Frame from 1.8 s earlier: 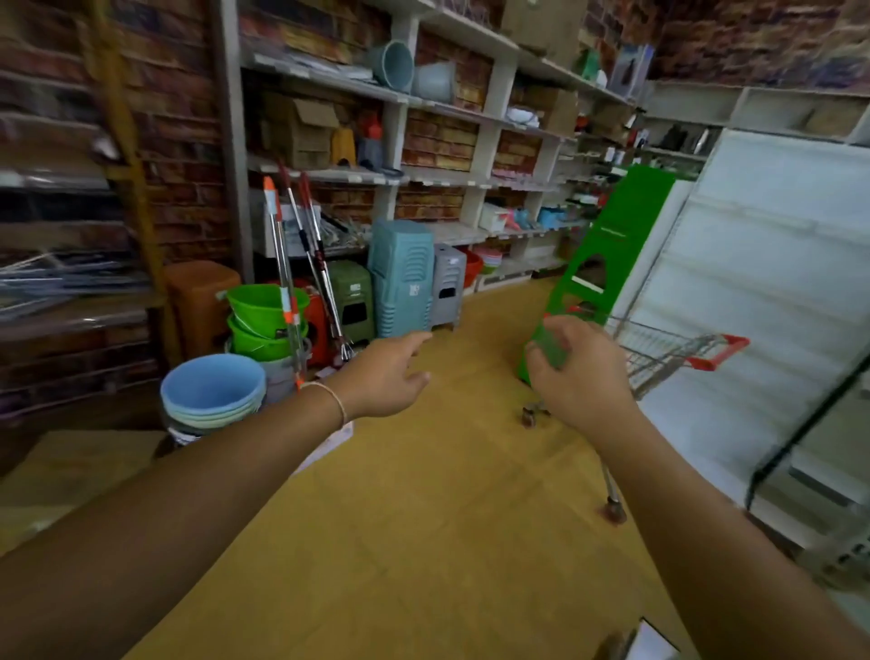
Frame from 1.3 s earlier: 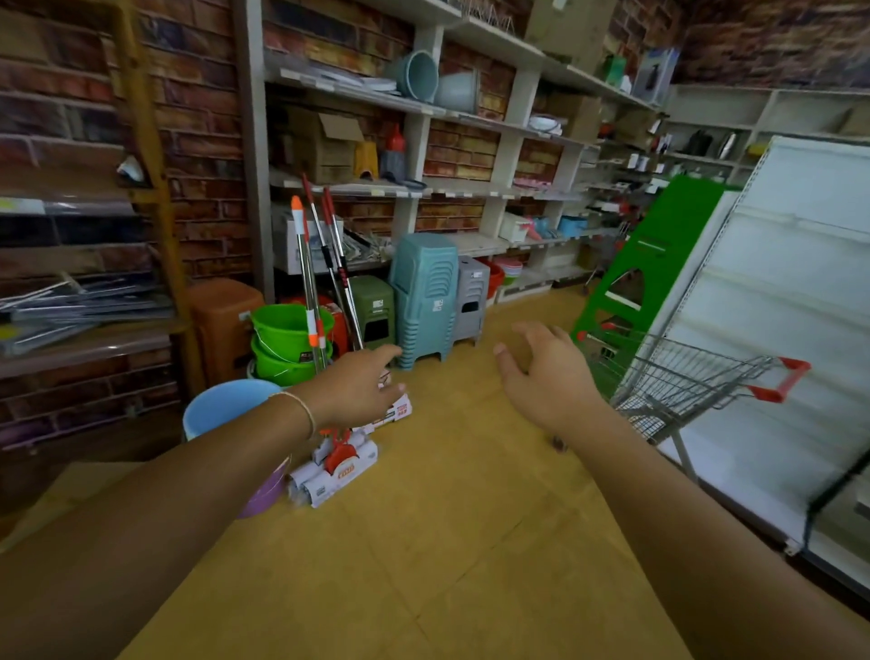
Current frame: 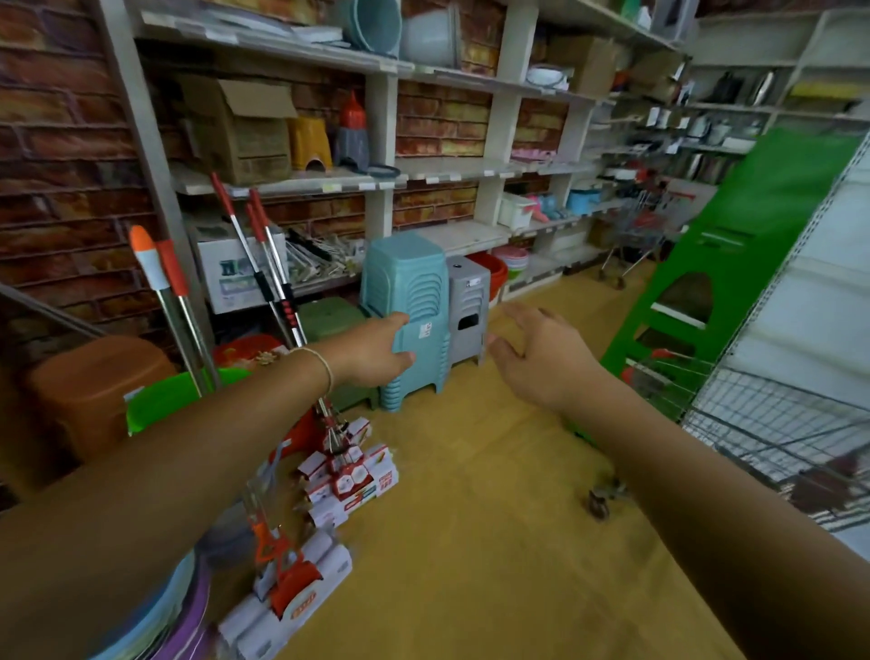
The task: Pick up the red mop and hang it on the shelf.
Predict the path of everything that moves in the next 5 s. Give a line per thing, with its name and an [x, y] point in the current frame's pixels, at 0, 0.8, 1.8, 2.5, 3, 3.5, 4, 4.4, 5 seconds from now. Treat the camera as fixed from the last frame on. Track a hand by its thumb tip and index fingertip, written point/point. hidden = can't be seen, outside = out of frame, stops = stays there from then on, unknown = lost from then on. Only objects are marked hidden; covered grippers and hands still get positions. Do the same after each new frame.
red mop with ribbed red-black grip: [295, 331] [295, 331] [295, 331] [295, 331] [295, 331] [287, 334] [298, 336] [315, 325] [331, 330]
left hand: [419, 352]/[410, 315] [425, 269]/[419, 260] [339, 264]/[327, 261] [303, 274]/[294, 277] [294, 274]/[290, 280] [287, 288]/[280, 295] [293, 289]/[287, 293] [309, 287]/[302, 291] [329, 296]/[326, 299]
right hand: [488, 336]/[504, 304] [470, 261]/[479, 244] [391, 247]/[390, 234] [329, 255]/[323, 247] [318, 245]/[311, 244] [321, 256]/[314, 256] [310, 256]/[304, 258] [290, 248]/[294, 255] [314, 254]/[314, 262]

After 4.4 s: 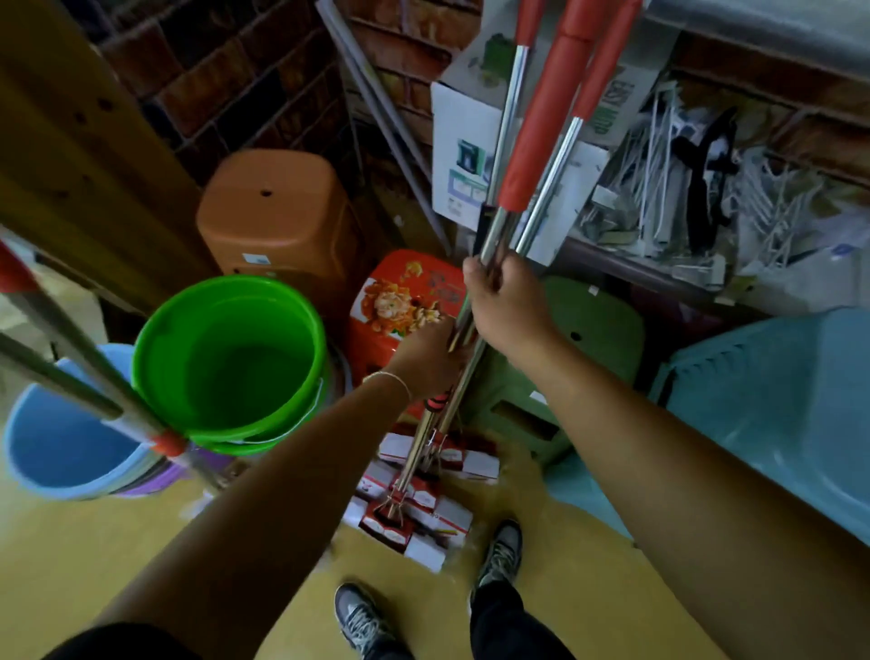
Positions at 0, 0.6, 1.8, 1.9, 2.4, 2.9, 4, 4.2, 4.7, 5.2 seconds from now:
red mop with ribbed red-black grip: [439, 396] [385, 481] outside outside outside outside hidden hidden hidden hidden
left hand: [467, 346]/[456, 336] [408, 448]/[407, 441] outside outside outside unknown
right hand: [464, 258]/[473, 272] [375, 393]/[386, 392] outside unknown

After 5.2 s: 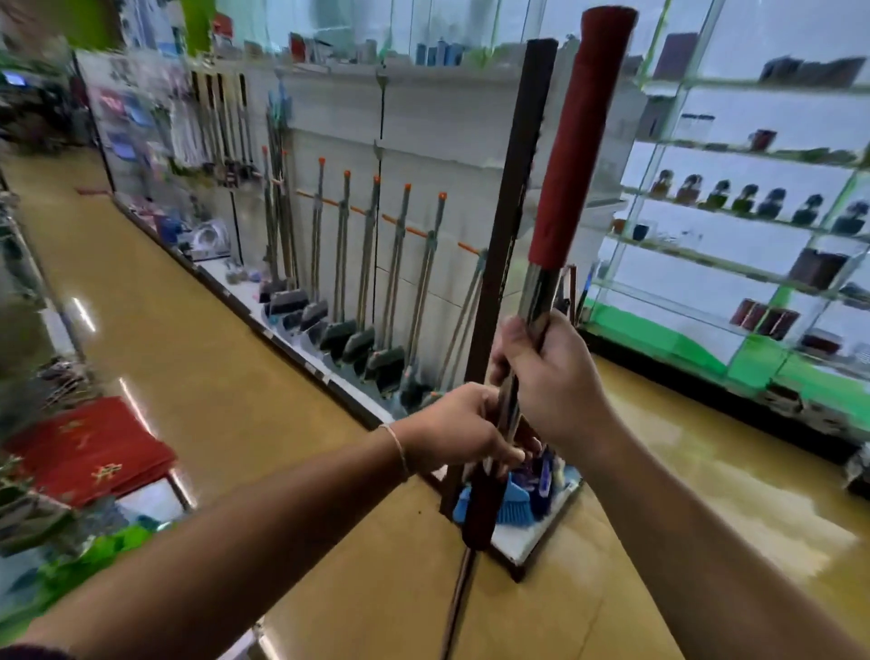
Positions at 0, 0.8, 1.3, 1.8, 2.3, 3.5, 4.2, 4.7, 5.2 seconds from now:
red mop with ribbed red-black grip: [483, 506] [480, 308] [397, 278] [298, 231] [230, 214] [122, 171] [68, 147] [53, 135] [40, 134]
left hand: [513, 450]/[520, 443] [483, 296]/[485, 294] [401, 267]/[394, 270] [306, 224]/[304, 225] [230, 206]/[226, 211] [70, 140]/[60, 148] outside outside outside
right hand: [504, 315]/[500, 340] [473, 218]/[471, 230] [377, 207]/[376, 215] [282, 147]/[279, 156] [207, 129]/[200, 138] [25, 40]/[14, 37] outside outside outside

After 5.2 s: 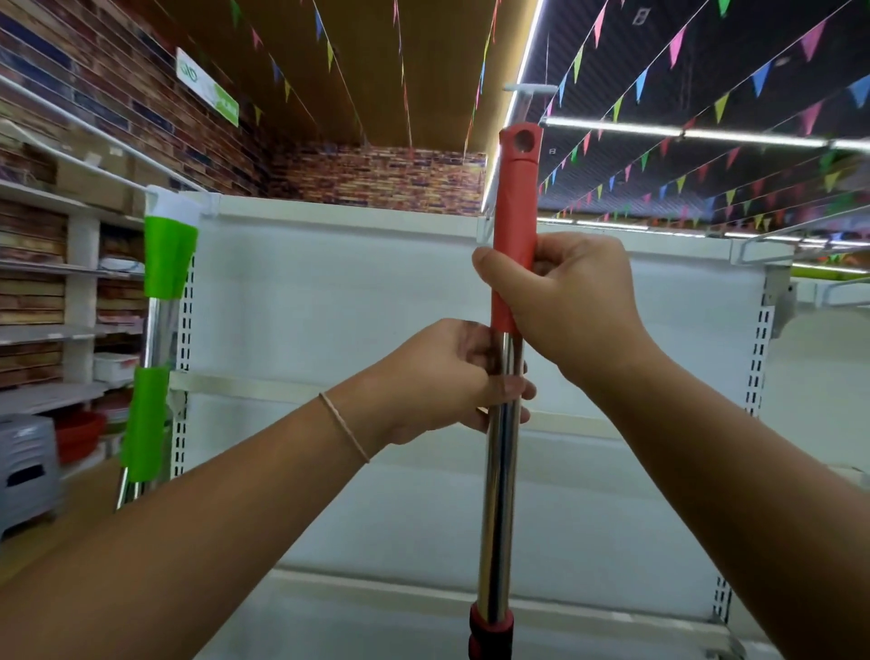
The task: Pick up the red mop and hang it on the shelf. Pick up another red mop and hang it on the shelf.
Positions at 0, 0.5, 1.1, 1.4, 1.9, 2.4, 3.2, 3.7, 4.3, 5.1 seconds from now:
red mop with ribbed red-black grip: [491, 636] [471, 588] [481, 591] [490, 569] [479, 577] [464, 547] [443, 543] [457, 552] [459, 552] hidden
left hand: [520, 386]/[520, 373] [503, 391]/[507, 380] [509, 384]/[514, 373] [510, 386]/[518, 371] [499, 389]/[505, 382] [487, 370]/[489, 373] [478, 365]/[481, 373] [431, 422]/[434, 420] [195, 507]/[196, 463] outside
right hand: [479, 245]/[497, 274] [474, 264]/[488, 295] [477, 256]/[493, 284] [482, 251]/[498, 284] [474, 277]/[490, 307] [469, 292]/[478, 309] [463, 297]/[471, 307] [467, 333]/[477, 346] [249, 462]/[272, 402] outside

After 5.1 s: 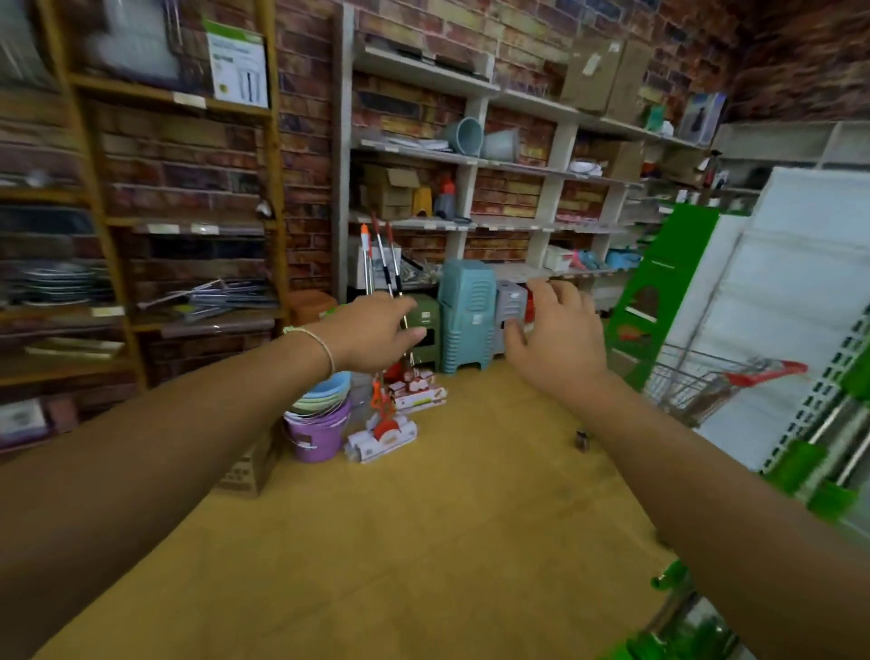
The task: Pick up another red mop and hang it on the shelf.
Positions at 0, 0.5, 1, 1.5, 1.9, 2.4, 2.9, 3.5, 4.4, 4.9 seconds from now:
left hand: [421, 330]/[408, 308] [347, 319]/[337, 297] [402, 266]/[387, 258] [436, 266]/[430, 258] [445, 245]/[443, 240] [455, 251]/[453, 248] [466, 238]/[462, 236] [444, 252]/[437, 251] [417, 259]/[411, 267] [407, 269]/[401, 271]
right hand: [509, 321]/[533, 289] [403, 300]/[420, 279] [432, 262]/[444, 247] [459, 257]/[471, 245] [472, 239]/[484, 229] [478, 243]/[488, 235] [494, 236]/[500, 231] [474, 243]/[478, 239] [427, 251]/[426, 251] [405, 260]/[406, 263]

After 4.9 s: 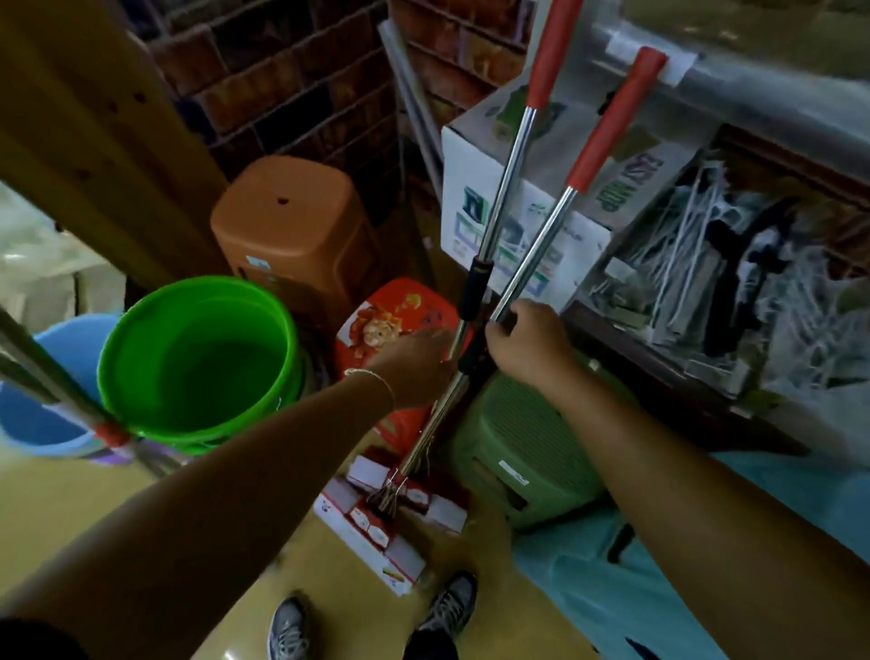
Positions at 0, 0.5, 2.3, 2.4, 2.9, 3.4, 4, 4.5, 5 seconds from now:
red mop with black grip: [477, 348] [476, 349] [340, 567] [324, 597] outside outside hidden hidden hidden
left hand: [451, 361]/[446, 339] [438, 376]/[432, 360] outside/[308, 607] outside/[296, 627] outside unknown
right hand: [488, 320]/[506, 325] [510, 257]/[521, 264] outside/[249, 659] outside outside unknown

